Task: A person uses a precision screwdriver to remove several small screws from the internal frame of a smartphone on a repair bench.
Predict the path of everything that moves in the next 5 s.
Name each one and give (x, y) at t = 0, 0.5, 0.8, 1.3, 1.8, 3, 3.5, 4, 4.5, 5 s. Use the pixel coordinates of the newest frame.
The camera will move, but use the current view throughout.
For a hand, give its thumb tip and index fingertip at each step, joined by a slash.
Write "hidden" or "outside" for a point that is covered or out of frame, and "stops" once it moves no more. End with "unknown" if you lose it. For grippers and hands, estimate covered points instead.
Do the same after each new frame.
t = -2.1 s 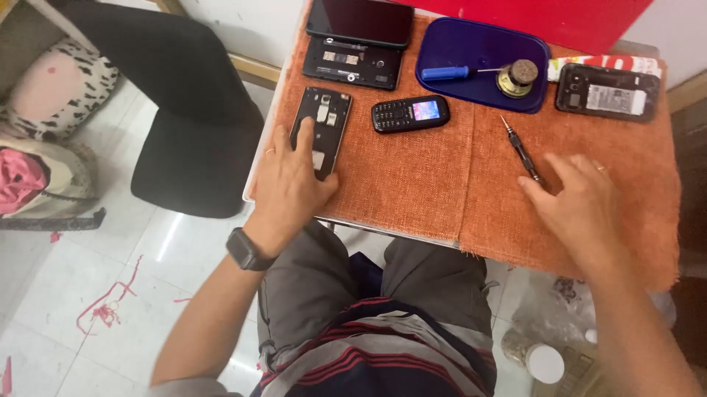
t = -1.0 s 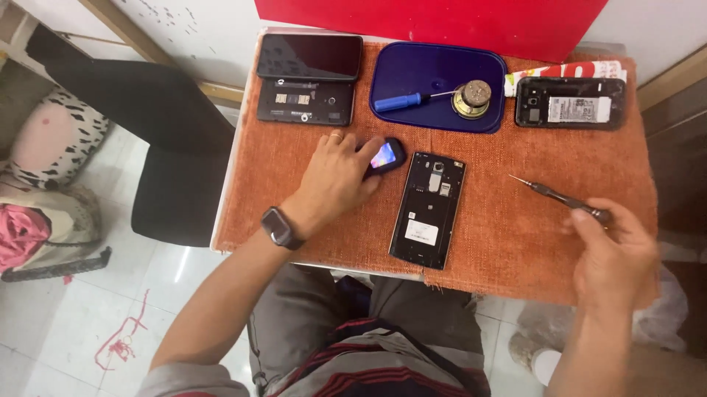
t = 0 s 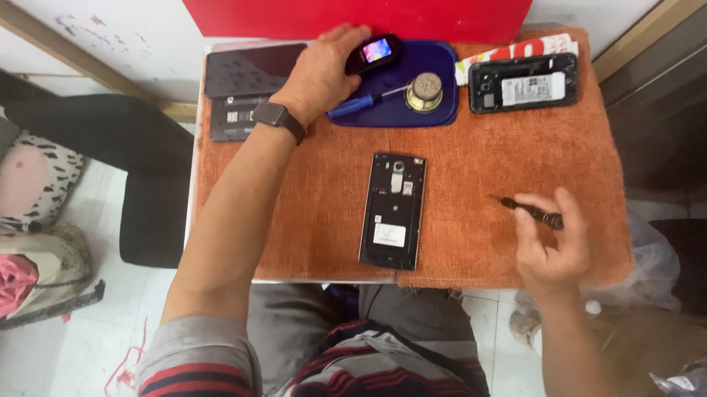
black smartphone with open back and small white label: (392, 211) (395, 209) (391, 207) (363, 210) stops
black precision screwdriver: (528, 210) (515, 144) (471, 94) (492, 68) (475, 44) (457, 50) (393, 122) (384, 134) stops
left hand: (349, 79)/(368, 29) (400, 276)/(390, 227) (395, 271)/(381, 232) (369, 268)/(352, 247) (372, 269)/(361, 247) (360, 262)/(354, 247) (346, 236)/(337, 226) (354, 238)/(345, 216) stops
right hand: (521, 208)/(559, 190) (505, 123)/(524, 128) (457, 83)/(463, 63) (482, 70)/(486, 40) (473, 30)/(493, 2) (451, 35)/(468, 11) (391, 112)/(400, 84) (380, 125)/(390, 94) stops

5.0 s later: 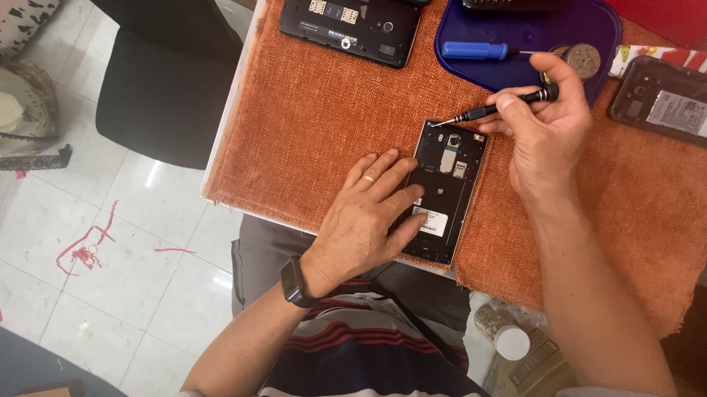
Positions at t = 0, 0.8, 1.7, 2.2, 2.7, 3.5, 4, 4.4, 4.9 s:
black precision screwdriver: (496, 107) (495, 109) (484, 110) (459, 96) (454, 100) (453, 107) hidden hidden hidden
right hand: (497, 95)/(531, 58) (501, 94)/(525, 70) (476, 94)/(489, 79) (428, 78)/(441, 63) (456, 102)/(413, 56) (443, 100)/(415, 64) (442, 102)/(417, 64) (434, 95)/(419, 65) (441, 100)/(418, 59)

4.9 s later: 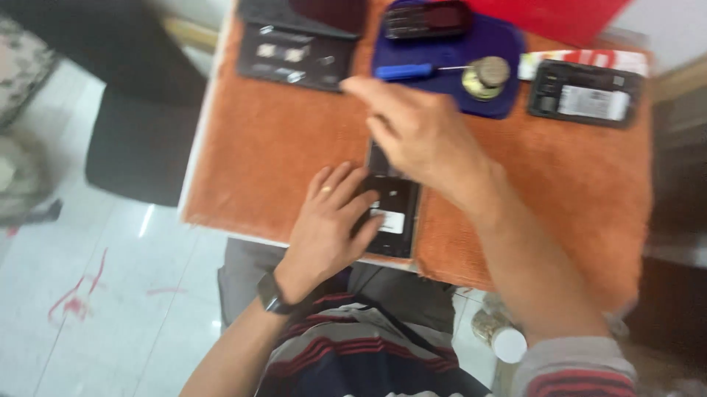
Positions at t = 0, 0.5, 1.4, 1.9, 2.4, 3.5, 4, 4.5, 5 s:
right hand: (374, 114)/(347, 84) (382, 112)/(347, 82) (376, 111)/(347, 85) (375, 108)/(350, 77) (367, 108)/(361, 58) (377, 118)/(338, 86) (386, 121)/(343, 83) (381, 119)/(349, 84) (388, 120)/(350, 82)

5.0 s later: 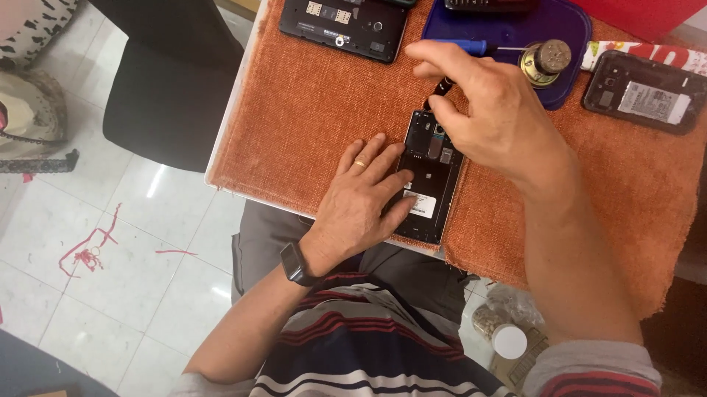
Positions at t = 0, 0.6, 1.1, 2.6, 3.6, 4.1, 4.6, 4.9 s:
right hand: (442, 94)/(410, 48) (435, 93)/(413, 52) (435, 89)/(410, 47) (432, 91)/(418, 39) (423, 87)/(421, 41) (428, 93)/(412, 35) (429, 90)/(416, 41) (441, 95)/(415, 45)

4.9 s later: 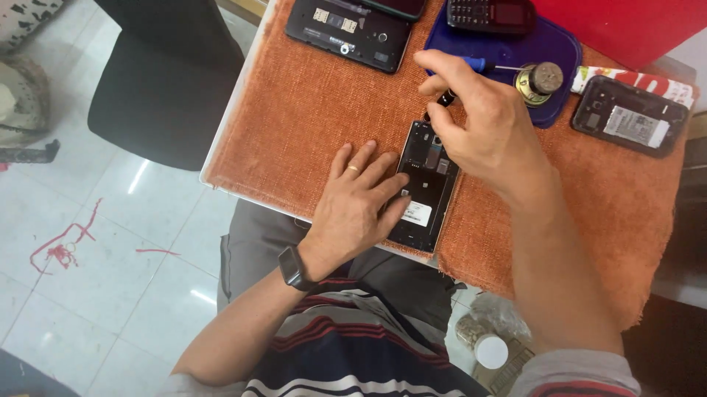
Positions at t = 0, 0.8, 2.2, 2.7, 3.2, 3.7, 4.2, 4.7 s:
right hand: (442, 106)/(421, 57) (431, 87)/(429, 52) (429, 96)/(426, 49) (435, 106)/(417, 57) (427, 91)/(436, 54) (439, 105)/(414, 59) (423, 93)/(431, 72) (445, 107)/(422, 66)

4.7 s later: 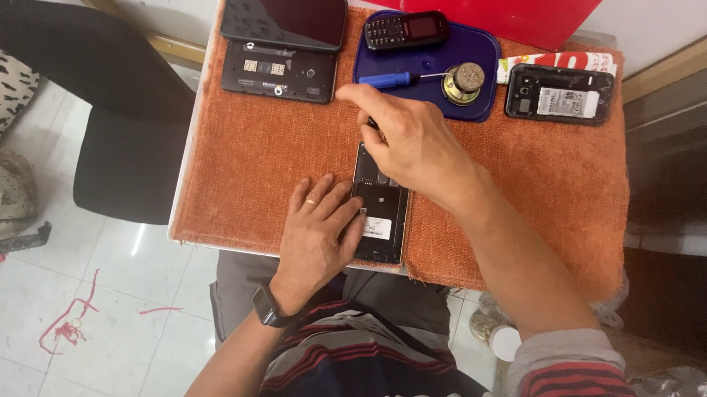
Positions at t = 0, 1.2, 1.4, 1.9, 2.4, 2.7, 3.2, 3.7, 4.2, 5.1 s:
black precision screwdriver: (372, 122) (375, 117) (372, 120) (370, 123) (563, 23) (531, 33) (529, 36) (539, 37) (534, 43) (463, 129)
right hand: (373, 125)/(340, 95) (353, 113)/(347, 75) (356, 115)/(346, 83) (357, 121)/(339, 85) (563, 10)/outside (530, 24)/outside (528, 28)/outside (536, 21)/outside (525, 21)/outside (460, 119)/(483, 89)

